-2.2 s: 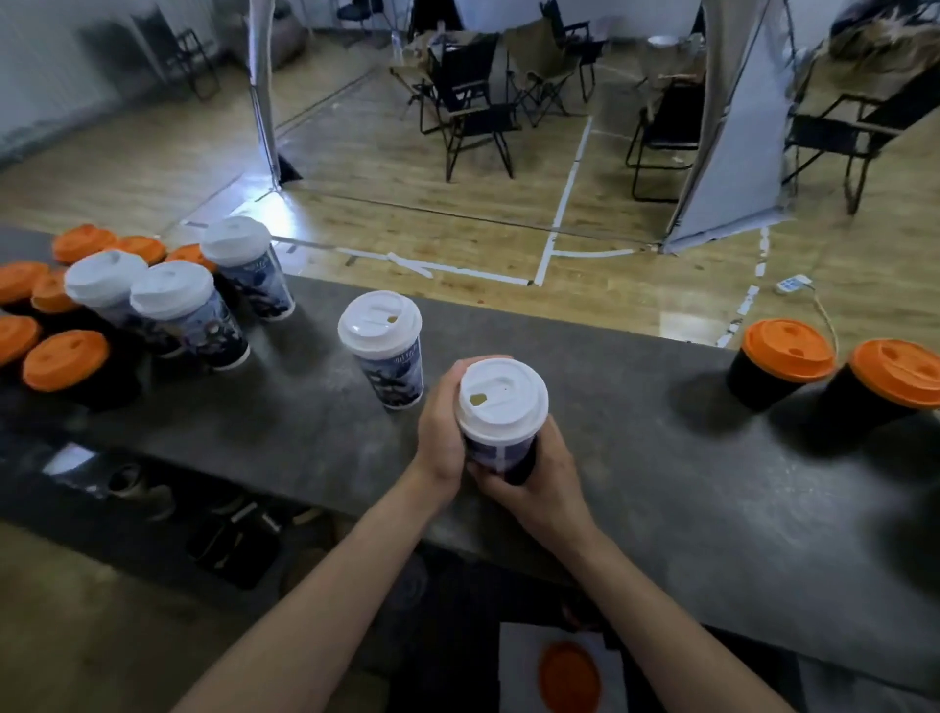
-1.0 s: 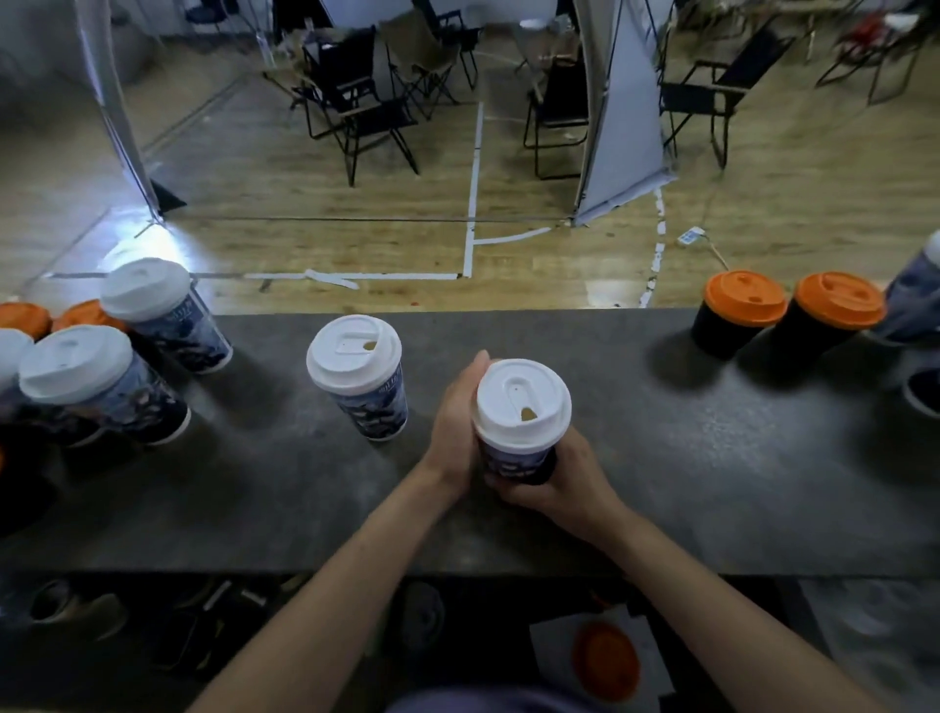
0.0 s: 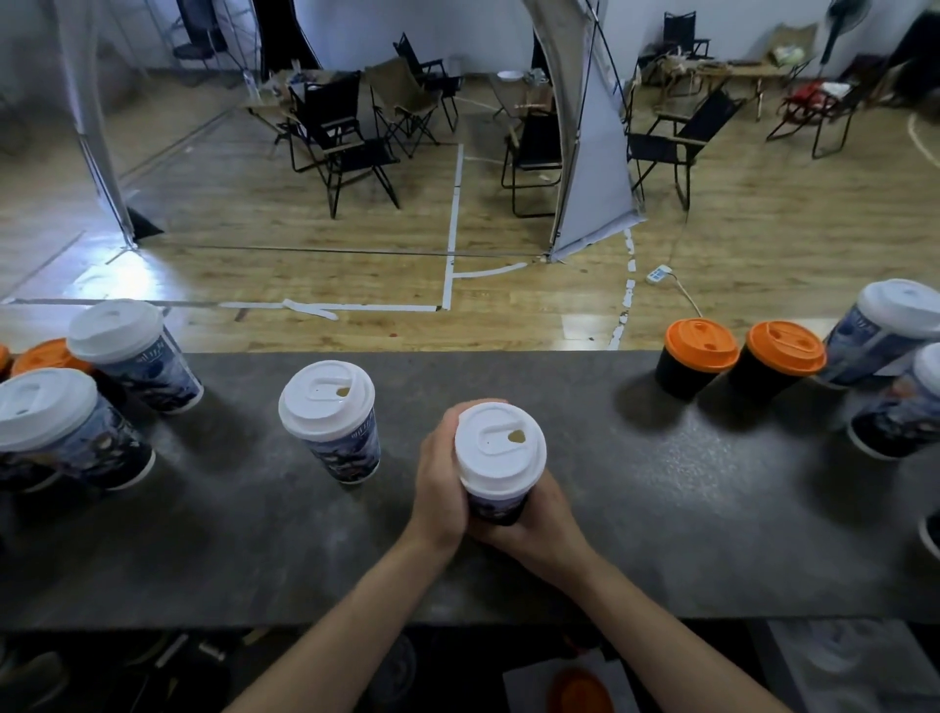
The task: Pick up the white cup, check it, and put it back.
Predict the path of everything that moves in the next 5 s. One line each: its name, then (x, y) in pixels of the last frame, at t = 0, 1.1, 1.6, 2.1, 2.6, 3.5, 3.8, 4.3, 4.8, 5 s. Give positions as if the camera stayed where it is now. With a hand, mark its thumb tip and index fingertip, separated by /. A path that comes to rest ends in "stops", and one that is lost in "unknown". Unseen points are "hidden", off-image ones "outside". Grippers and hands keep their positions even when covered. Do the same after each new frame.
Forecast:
blue printed cup with white lid: (499, 462) (510, 455) (506, 455) (507, 457) (508, 456) (503, 433) (503, 406) (496, 395) (514, 375) (509, 375)
left hand: (463, 417)/(504, 414) (477, 412)/(514, 404) (464, 410)/(505, 406) (480, 390)/(523, 418) (469, 399)/(507, 420) (465, 376)/(501, 391) (449, 304)/(530, 344) (493, 283)/(522, 312) (484, 271)/(537, 304) (492, 271)/(530, 303)
right hand: (462, 508)/(491, 440) (474, 507)/(505, 437) (466, 505)/(508, 429) (471, 505)/(500, 437) (470, 506)/(502, 436) (490, 500)/(513, 444) (492, 448)/(483, 428) (476, 438)/(469, 427) (535, 414)/(454, 444) (559, 400)/(454, 452)

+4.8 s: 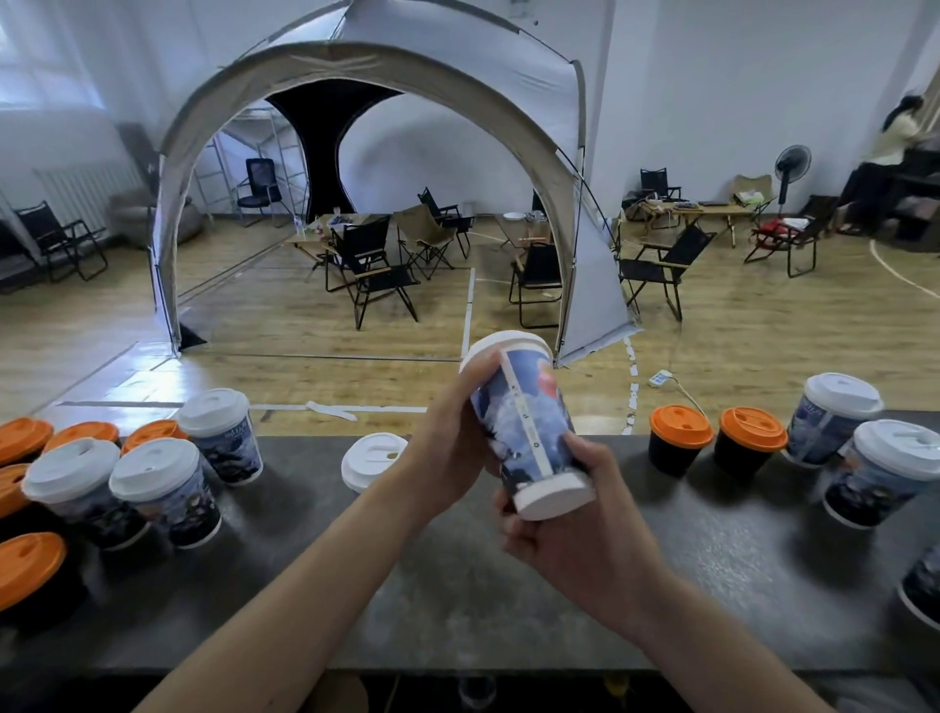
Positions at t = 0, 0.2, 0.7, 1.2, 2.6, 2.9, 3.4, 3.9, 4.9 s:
blue printed cup with white lid: (524, 423) (521, 423) (525, 414) (517, 427) (498, 452) (448, 454) (413, 468) (188, 542) (109, 561)
blue printed cup with white lid: (373, 463) (373, 463) (373, 463) (373, 463) (373, 463) (373, 463) (373, 463) (373, 463) (384, 483)
left hand: (503, 358)/(538, 381) (508, 358)/(533, 381) (513, 367)/(508, 373) (506, 383)/(535, 400) (488, 392)/(488, 405) (443, 410)/(462, 425) (389, 442)/(382, 433) (214, 535)/(116, 500) (166, 558)/(46, 545)
right hand: (538, 440)/(486, 469) (553, 433)/(486, 472) (525, 449)/(520, 448) (519, 493)/(556, 416) (539, 453)/(474, 507) (479, 459)/(411, 517) (443, 457)/(392, 492) (330, 548)/(337, 520) (362, 519)/(398, 441)

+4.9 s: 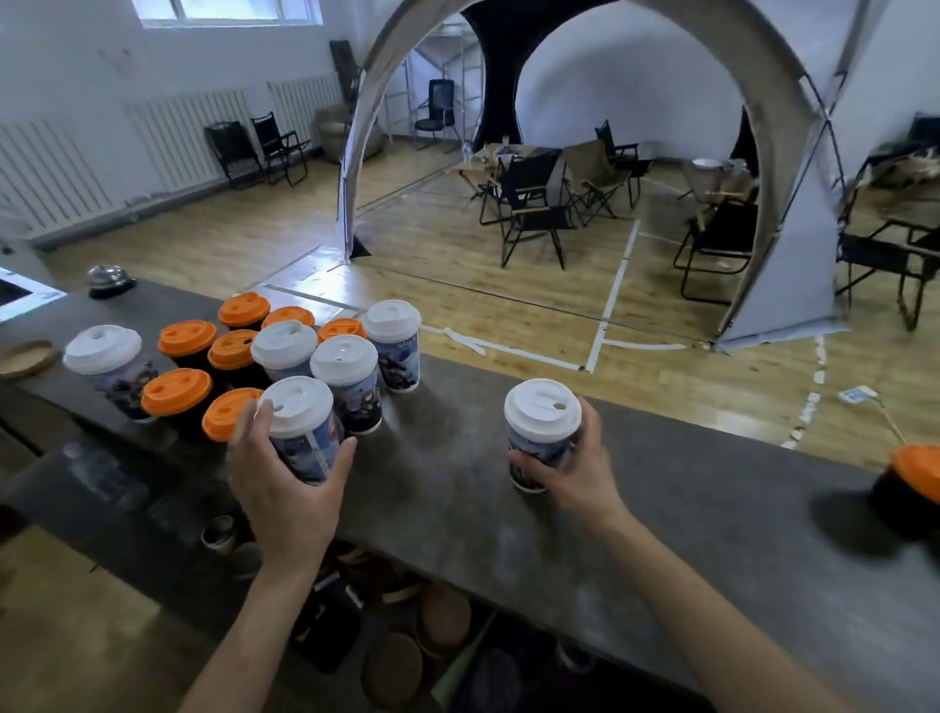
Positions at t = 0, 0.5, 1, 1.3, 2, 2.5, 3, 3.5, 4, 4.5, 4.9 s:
blue printed cup with white lid: (540, 432) (628, 502) (629, 504) (625, 497) (630, 497) (644, 496) (639, 494) (641, 498) (645, 496) stops
left hand: (347, 443)/(268, 404) (597, 446)/(619, 448) (593, 443)/(626, 466) (607, 432)/(635, 451) (611, 428)/(652, 468) (612, 431)/(654, 460) (608, 433)/(650, 464) (625, 428)/(657, 466) (614, 435)/(654, 462) (619, 435)/(660, 463) (623, 431)/(660, 462)
right hand: (513, 461)/(563, 393) (594, 540)/(629, 469) (590, 559)/(620, 490) (595, 550)/(621, 487) (598, 549)/(626, 495) (596, 538)/(633, 479) (600, 538)/(634, 489) (602, 546)/(633, 489) (596, 532)/(637, 477) (603, 533)/(640, 476) (602, 532)/(648, 474)

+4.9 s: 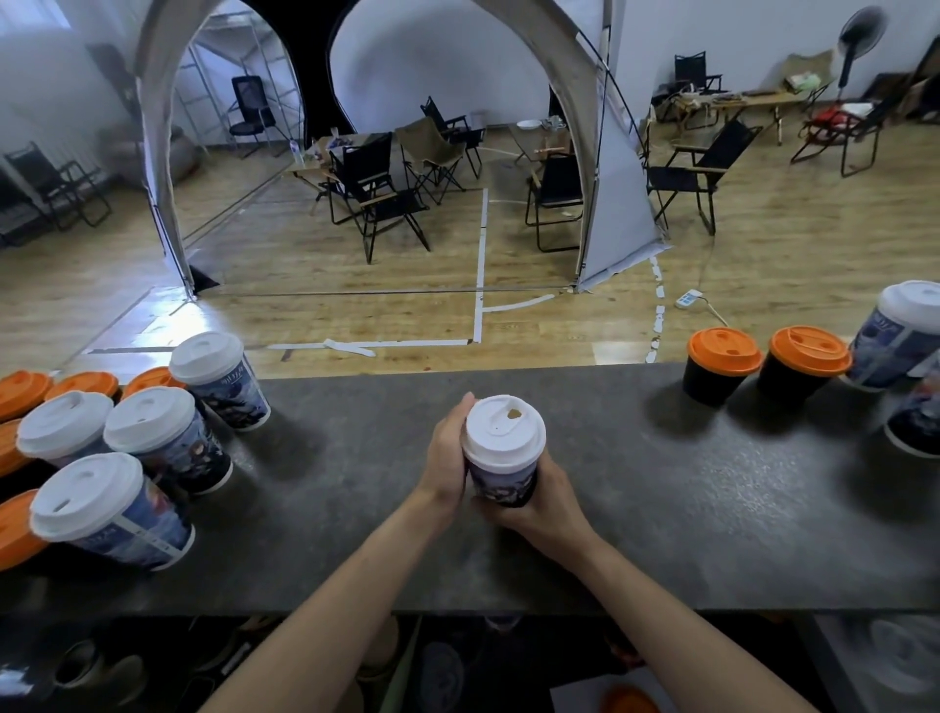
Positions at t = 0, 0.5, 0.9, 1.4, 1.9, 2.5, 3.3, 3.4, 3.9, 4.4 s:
left hand: (467, 401)/(508, 417) (474, 395)/(513, 420) (475, 392)/(510, 415) (465, 405)/(503, 414) (480, 397)/(516, 418) (460, 408)/(503, 421) (459, 408)/(502, 420) (467, 397)/(508, 417) (467, 398)/(507, 412) (456, 416)/(503, 420)
right hand: (475, 502)/(504, 432) (475, 506)/(498, 444) (480, 499)/(506, 435) (478, 500)/(505, 440) (479, 498)/(504, 437) (476, 502)/(500, 440) (473, 503)/(508, 439) (479, 498)/(505, 437) (481, 504)/(495, 449) (478, 506)/(500, 443)

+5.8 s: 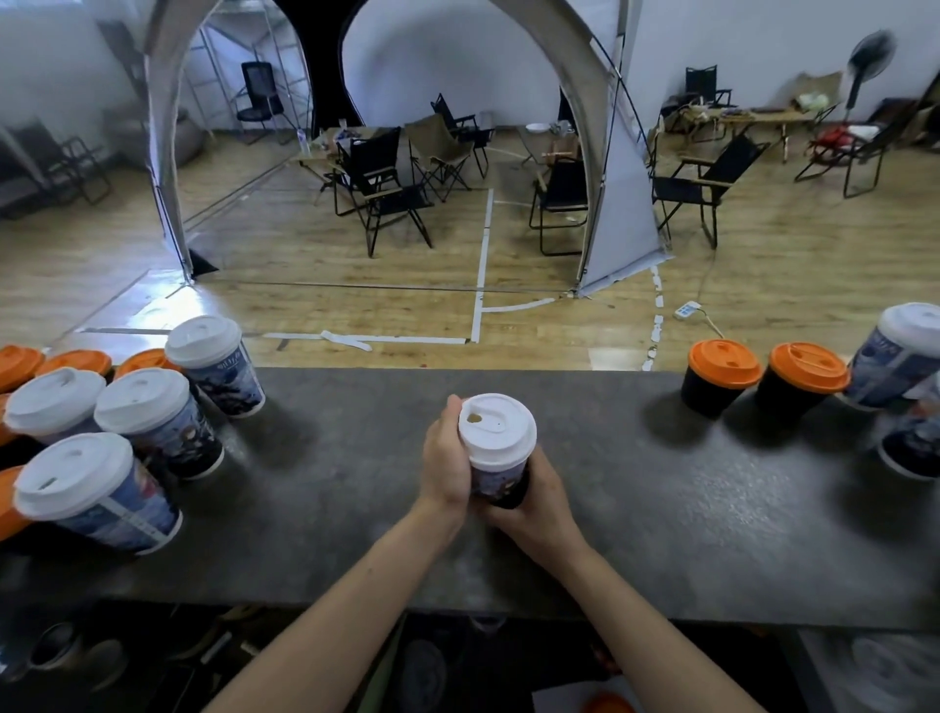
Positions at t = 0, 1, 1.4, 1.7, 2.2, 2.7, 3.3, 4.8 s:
blue printed cup with white lid: (498, 448) (492, 454) (497, 408) (502, 295) (527, 250) (540, 249) (535, 238) (556, 291)
left hand: (459, 403)/(497, 419) (468, 397)/(499, 422) (433, 340)/(487, 362) (455, 175)/(507, 232) (518, 189)/(521, 178) (522, 169)/(563, 200) (528, 154)/(535, 176) (555, 232)/(523, 175)
right hand: (468, 501)/(500, 446) (475, 506)/(492, 446) (482, 442)/(491, 427) (534, 279)/(447, 336) (504, 330)/(584, 250) (547, 338)/(593, 212) (599, 251)/(530, 302) (589, 283)/(503, 366)

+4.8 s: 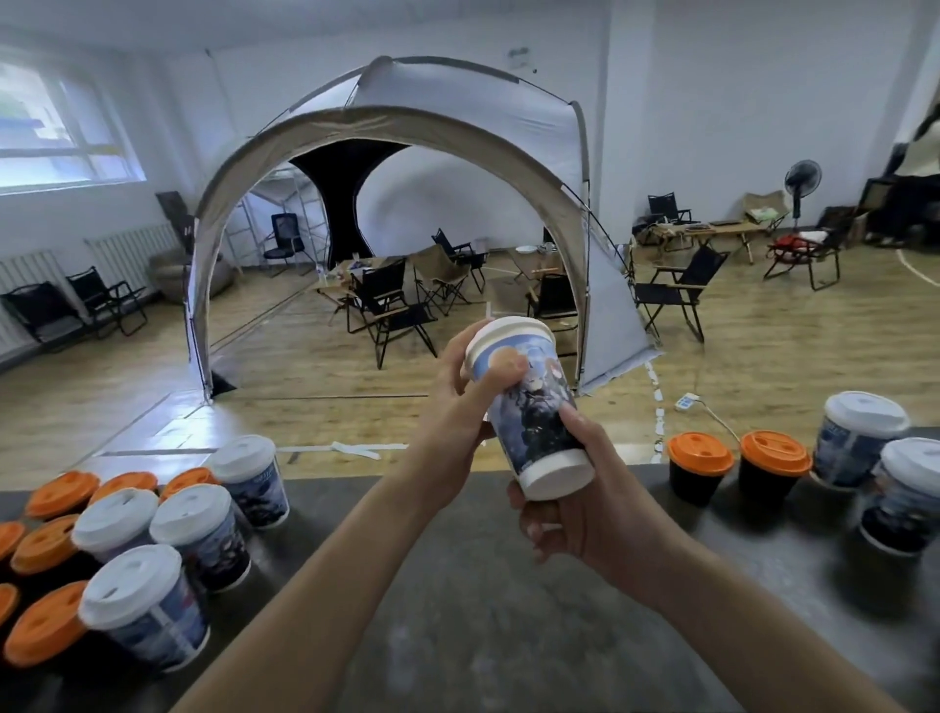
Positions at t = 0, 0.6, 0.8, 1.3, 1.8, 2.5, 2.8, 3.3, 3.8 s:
blue printed cup with white lid: (529, 407) (507, 411) (518, 410) (520, 421) (536, 421) (535, 440) (537, 440) (530, 471) (477, 493)
left hand: (525, 367)/(502, 327) (520, 371)/(493, 355) (508, 370)/(499, 357) (527, 374)/(504, 364) (554, 378)/(514, 364) (528, 379)/(510, 377) (499, 392)/(500, 407) (470, 464)/(532, 473) (486, 479)/(471, 470)
right hand: (546, 404)/(495, 464) (528, 412)/(495, 469) (560, 413)/(488, 477) (552, 417)/(499, 468) (575, 426)/(500, 463) (574, 453)/(504, 494) (560, 474)/(554, 468) (504, 479)/(542, 410) (483, 561)/(514, 487)

